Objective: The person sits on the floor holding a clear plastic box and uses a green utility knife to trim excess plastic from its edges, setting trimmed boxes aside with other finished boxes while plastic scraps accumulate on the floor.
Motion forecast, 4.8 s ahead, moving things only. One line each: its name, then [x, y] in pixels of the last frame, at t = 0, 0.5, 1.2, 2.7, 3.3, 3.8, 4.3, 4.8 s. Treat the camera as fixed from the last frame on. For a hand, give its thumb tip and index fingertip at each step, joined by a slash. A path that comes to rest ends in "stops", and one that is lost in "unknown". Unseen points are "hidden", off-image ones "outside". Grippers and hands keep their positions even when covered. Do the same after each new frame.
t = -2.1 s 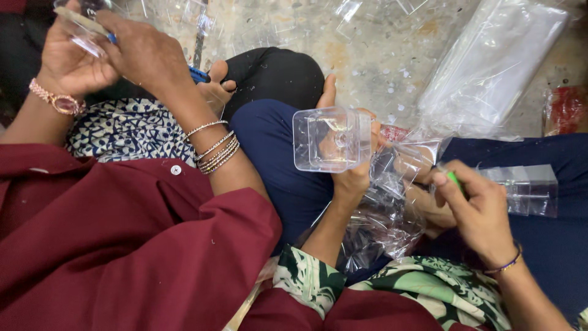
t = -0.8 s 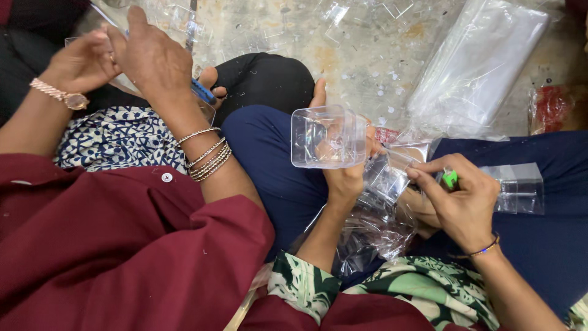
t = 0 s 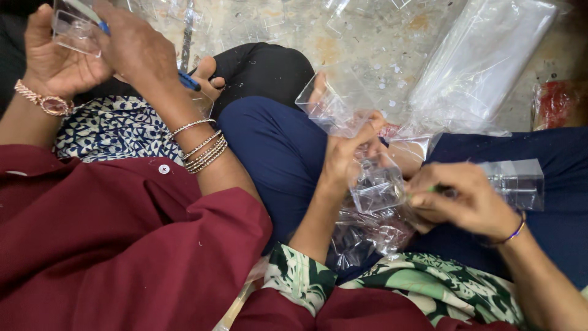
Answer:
green utility knife: [443, 189] [440, 193] [439, 201] [441, 182] [413, 215] [422, 182] [519, 160] [486, 152]
stack of clear plastic boxes: [336, 109] [346, 108] [356, 111] [331, 109] [317, 131] [350, 117] [428, 150] [430, 142]
clear plastic box: [379, 187] [375, 191] [375, 190] [380, 181] [379, 167] [394, 165] hidden hidden
left hand: [372, 120]/[381, 120] [380, 126]/[385, 126] [385, 128]/[377, 135] [366, 124]/[339, 91] [346, 114]/[315, 73] [370, 121]/[364, 106] [383, 145]/[387, 123] [405, 159]/[405, 115]
right hand: [415, 198]/[411, 192] [413, 197]/[412, 193] [420, 201]/[415, 190] [403, 169]/[414, 170] [385, 199]/[384, 209] [383, 194]/[409, 140] [457, 169]/[495, 112] [432, 161]/[469, 97]

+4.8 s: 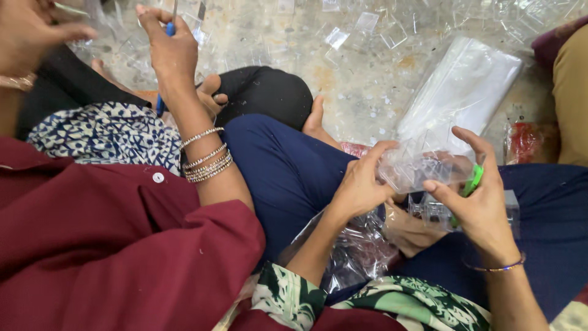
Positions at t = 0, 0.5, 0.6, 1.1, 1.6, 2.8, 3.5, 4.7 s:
green utility knife: [472, 182] [490, 186] [524, 190] outside outside [476, 71] [440, 58] [487, 138]
stack of clear plastic boxes: [424, 169] [451, 162] [478, 155] [569, 159] [528, 149] [538, 277] [524, 272] [524, 272]
stack of clear plastic boxes: [455, 210] [455, 210] [455, 210] [496, 216] [449, 173] [470, 236] [445, 219] [445, 219]
clear plastic box: hidden hidden hidden hidden hidden hidden [413, 66] [406, 141]
left hand: [397, 185]/[398, 143] [415, 206]/[410, 142] [416, 212]/[413, 146] [463, 234]/[481, 187] [437, 198]/[444, 145] [475, 229]/[480, 201] [402, 137]/[403, 133] [393, 151]/[390, 139]
right hand: [424, 187]/[456, 131] [452, 174]/[483, 131] [476, 177]/[523, 133] [556, 192]/outside [535, 176]/outside [452, 87]/[446, 69] [412, 78]/[422, 67] [447, 132]/[439, 133]

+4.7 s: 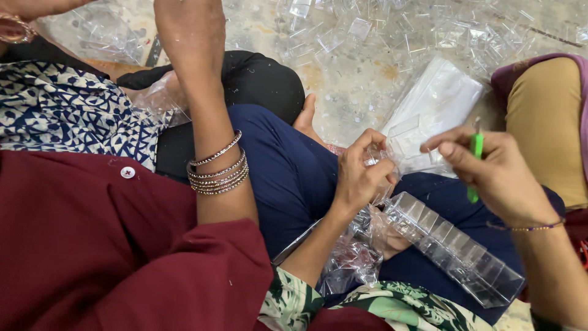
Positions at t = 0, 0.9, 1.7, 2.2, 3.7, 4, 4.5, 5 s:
green utility knife: [476, 156] [503, 136] [457, 169] [447, 187] [459, 182] [443, 201] [478, 194] [489, 203]
clear plastic box: [402, 152] [390, 159] [415, 171] [412, 183] [424, 186] [413, 184] [421, 182] [447, 176]
left hand: [390, 160]/[387, 149] [388, 160]/[380, 151] [393, 174]/[396, 169] [390, 182]/[391, 177] [402, 189]/[400, 185] [391, 185]/[392, 180] [403, 184]/[395, 173] [421, 188]/[422, 150]
right hand: [443, 148]/[432, 148] [479, 135]/[474, 140] [445, 175]/[450, 165] [435, 196]/[439, 183] [456, 181]/[452, 171] [439, 201]/[442, 196] [441, 189]/[436, 184] [446, 195]/[457, 196]

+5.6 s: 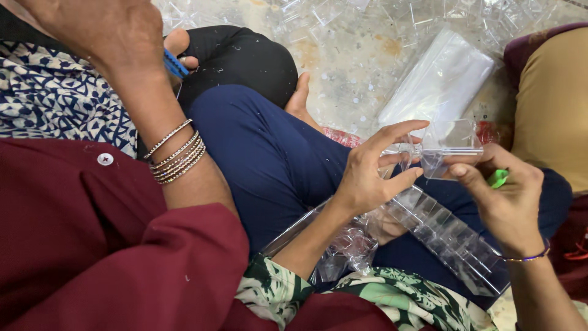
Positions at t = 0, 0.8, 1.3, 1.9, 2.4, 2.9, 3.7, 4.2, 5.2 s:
green utility knife: [497, 178] [468, 192] [438, 177] [438, 169] [413, 172] [439, 186] [414, 199] [395, 182] [416, 194]
clear plastic box: [439, 150] [396, 144] [395, 144] [398, 140] [393, 146] [398, 149] [387, 162] stops
left hand: [418, 173]/[421, 124] [383, 143]/[395, 106] [380, 131]/[391, 121] [376, 126]/[391, 121] [370, 129]/[381, 124] [374, 130]/[389, 124] [374, 136]/[398, 109] [366, 137]/[395, 115] [375, 150]/[386, 124]
right hand: [454, 166]/[453, 159] [460, 195]/[462, 157] [434, 175]/[442, 164] [438, 161]/[438, 164] [414, 169]/[414, 171] [435, 181]/[439, 181] [408, 205]/[405, 199] [399, 194]/[392, 186] [383, 178]/[415, 156]

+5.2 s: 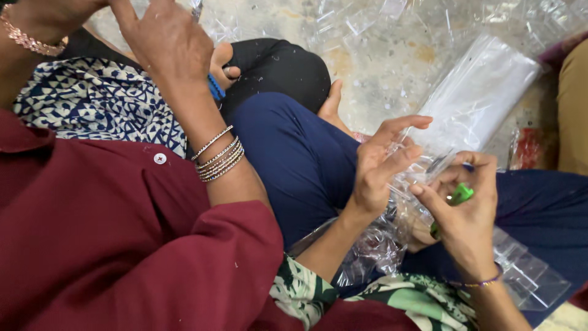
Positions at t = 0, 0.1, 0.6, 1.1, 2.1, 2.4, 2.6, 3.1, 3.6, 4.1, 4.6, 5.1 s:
green utility knife: [455, 200] [452, 198] [467, 199] [467, 202] hidden hidden [503, 72] [512, 144] [496, 138] [521, 144] [497, 168] [496, 185]
clear plastic box: [423, 167] [422, 168] [424, 179] [425, 176] [448, 221] [443, 219] [443, 218] [442, 208] [432, 204] [429, 215] [425, 212] [424, 215]
clear plastic box: hidden hidden hidden hidden hidden hidden [468, 73] [465, 121] [430, 136] [444, 150] [447, 152] [450, 157]
left hand: [412, 154]/[423, 128] [413, 155]/[423, 130] [426, 156]/[429, 126] [410, 145]/[429, 129] [455, 174]/[446, 158] [448, 170]/[442, 157] [445, 167]/[442, 155] [443, 154]/[431, 119] [444, 159]/[426, 122] [455, 173]/[441, 133] [461, 179]/[444, 134] [458, 182]/[447, 135]
right hand: [418, 183]/[454, 161] [414, 182]/[454, 163] [442, 179]/[455, 147] [445, 172]/[438, 163] unknown

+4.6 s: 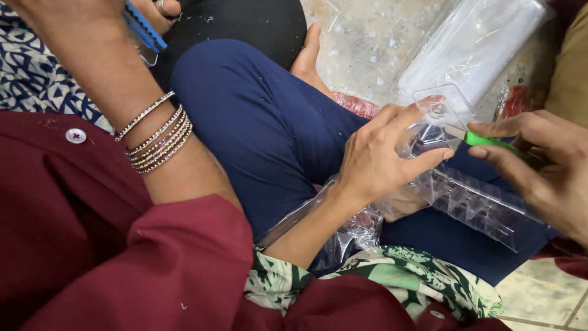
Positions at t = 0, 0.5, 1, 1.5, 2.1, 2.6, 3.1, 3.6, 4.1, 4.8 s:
green utility knife: [487, 143] [485, 163] [529, 129] [502, 152] [487, 157] [499, 155] [496, 151] [487, 174] [490, 149] [476, 160]
clear plastic box: [436, 124] [439, 129] [446, 126] [450, 125] [449, 133] [454, 131] [444, 127] [446, 120] [445, 128] [441, 134]
left hand: [448, 156]/[435, 102] [444, 158]/[439, 104] [449, 156]/[438, 107] [450, 160]/[436, 99] [451, 165]/[444, 107] [452, 166]/[445, 105] [447, 159]/[439, 99] [441, 149]/[430, 83] [452, 161]/[438, 100] [452, 168]/[433, 102]
right hand: [478, 152]/[479, 131] [465, 162]/[450, 134] [496, 141]/[517, 122] [489, 155]/[485, 130] [486, 166]/[492, 154] [497, 165]/[507, 152] [485, 160]/[493, 149] [474, 180]/[477, 167] [478, 153]/[491, 145] [458, 154]/[474, 155]

